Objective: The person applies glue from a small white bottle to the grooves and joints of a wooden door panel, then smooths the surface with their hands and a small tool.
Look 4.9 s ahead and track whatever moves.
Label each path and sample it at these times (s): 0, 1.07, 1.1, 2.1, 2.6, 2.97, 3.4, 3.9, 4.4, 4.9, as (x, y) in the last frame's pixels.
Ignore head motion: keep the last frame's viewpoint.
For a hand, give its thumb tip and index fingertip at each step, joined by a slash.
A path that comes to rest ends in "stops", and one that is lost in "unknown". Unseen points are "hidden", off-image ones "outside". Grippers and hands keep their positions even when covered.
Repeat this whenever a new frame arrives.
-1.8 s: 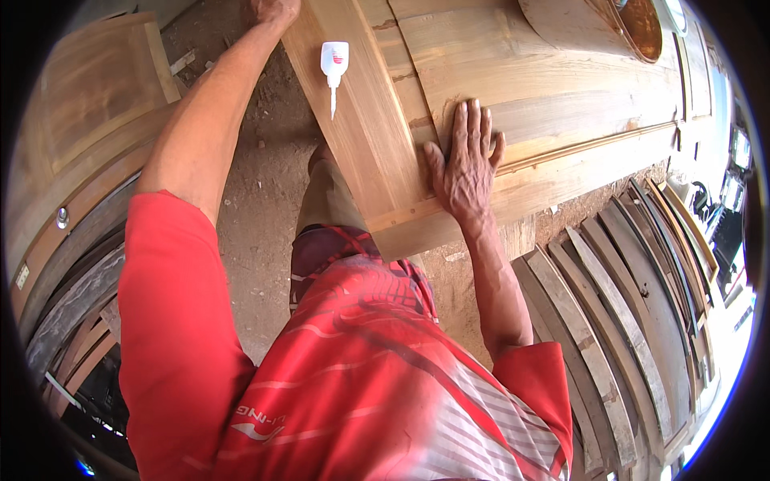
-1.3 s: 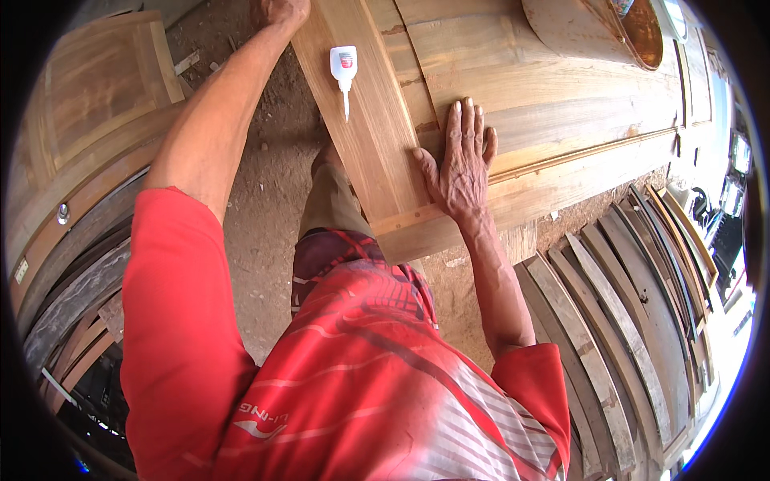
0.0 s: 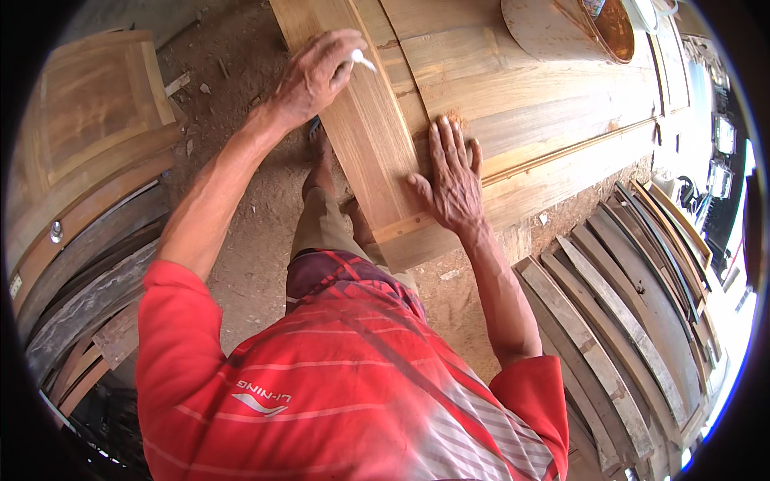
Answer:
small white glue bottle: (353, 55) (353, 4) (354, 3) (356, 4) outside (358, 3) (356, 3) stops
left hand: (348, 65)/(366, 49) (363, 10)/outside (363, 9)/outside (364, 10)/outside (364, 7)/outside (367, 11)/outside (366, 9)/outside (365, 7)/outside stops
right hand: (408, 176)/(438, 126) (399, 139)/(431, 91) (402, 134)/(437, 88) (394, 123)/(424, 78) unknown

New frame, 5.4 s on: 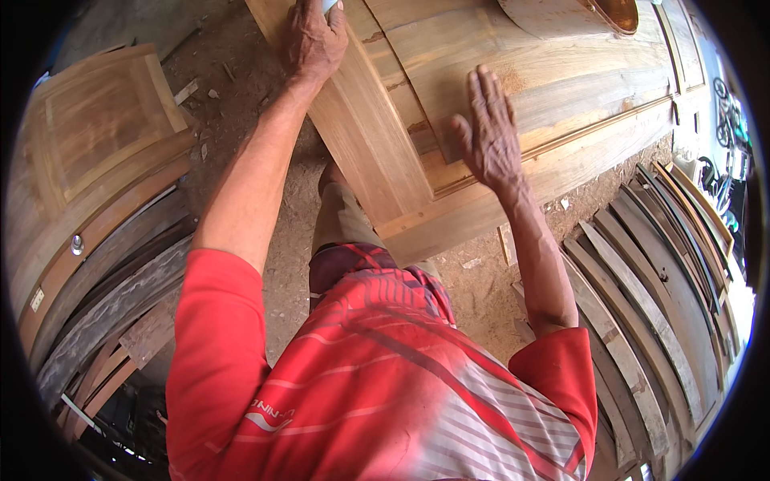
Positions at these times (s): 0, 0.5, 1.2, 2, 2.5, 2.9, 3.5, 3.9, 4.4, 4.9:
small white glue bottle: (328, 4) (331, 1) (329, 2) (466, 194) (514, 177) (491, 152) (483, 150) (480, 148) (485, 149) (489, 149)
left hand: (342, 3)/outside (343, 4)/outside (343, 1)/outside (475, 216)/(481, 184) (338, 40)/(282, 10) (314, 12)/(268, 3) stops
right hand: (459, 114)/(480, 72) (410, 177)/(439, 130) (485, 135)/(530, 111) (462, 215)/(461, 187) (514, 184)/(509, 165) (495, 154)/(488, 150) (484, 149)/(479, 148) (481, 149)/(478, 147) (485, 149)/(482, 146) (490, 148)/(487, 144)

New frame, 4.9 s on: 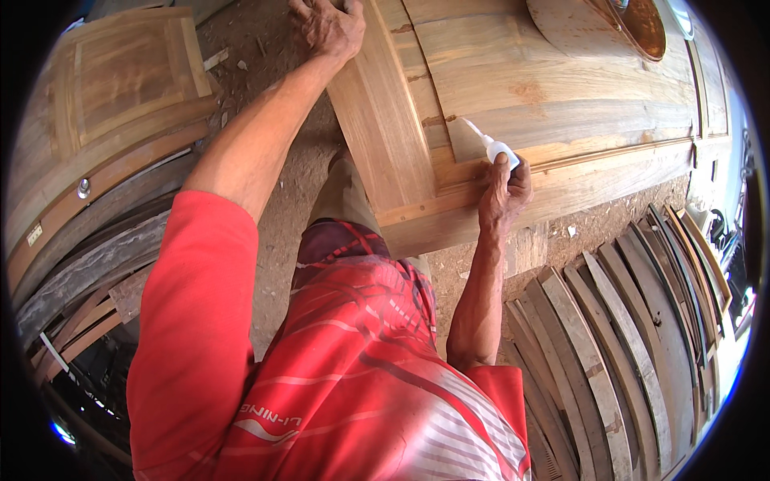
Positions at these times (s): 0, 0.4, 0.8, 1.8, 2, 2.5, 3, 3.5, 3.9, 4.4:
small white glue bottle: (500, 154) (493, 152) (483, 141) (504, 153) (502, 152) (499, 152) (502, 152) (503, 153) (506, 154) (510, 151)
left hand: outside (347, 1)/outside (321, 5)/outside (348, 1)/outside stops
right hand: (501, 153)/(499, 149) (495, 150)/(493, 147) (490, 144)/(483, 143) (507, 152)/(500, 150) (503, 150)/(499, 150) (500, 150)/(496, 151) (503, 150)/(498, 150) (504, 151)/(500, 151) (508, 152)/(502, 150) (514, 152)/(510, 151)

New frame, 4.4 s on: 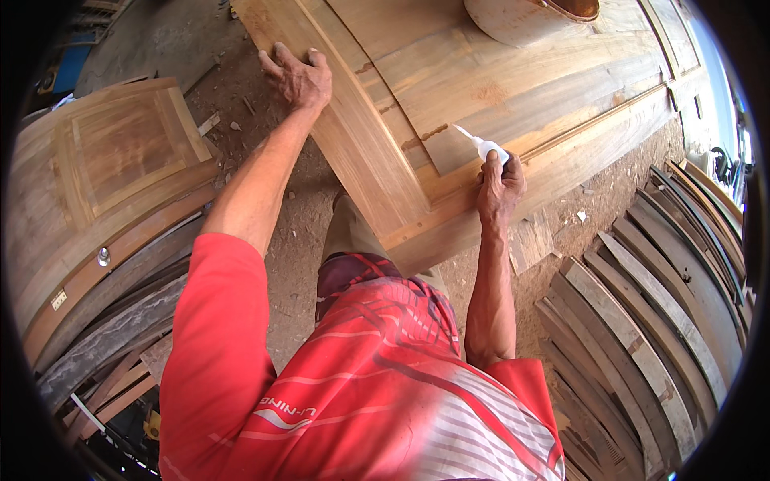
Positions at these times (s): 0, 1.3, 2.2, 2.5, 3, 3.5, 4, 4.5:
small white glue bottle: (491, 152) (494, 152) (498, 150) (496, 149) (500, 149) (502, 149) (505, 149) (458, 128)
right hand: (494, 151)/(491, 151) (495, 149)/(492, 151) (500, 148)/(497, 149) (497, 147)/(495, 149) (503, 146)/(497, 151) (505, 147)/(500, 148) (507, 147)/(501, 148) (460, 126)/(455, 128)

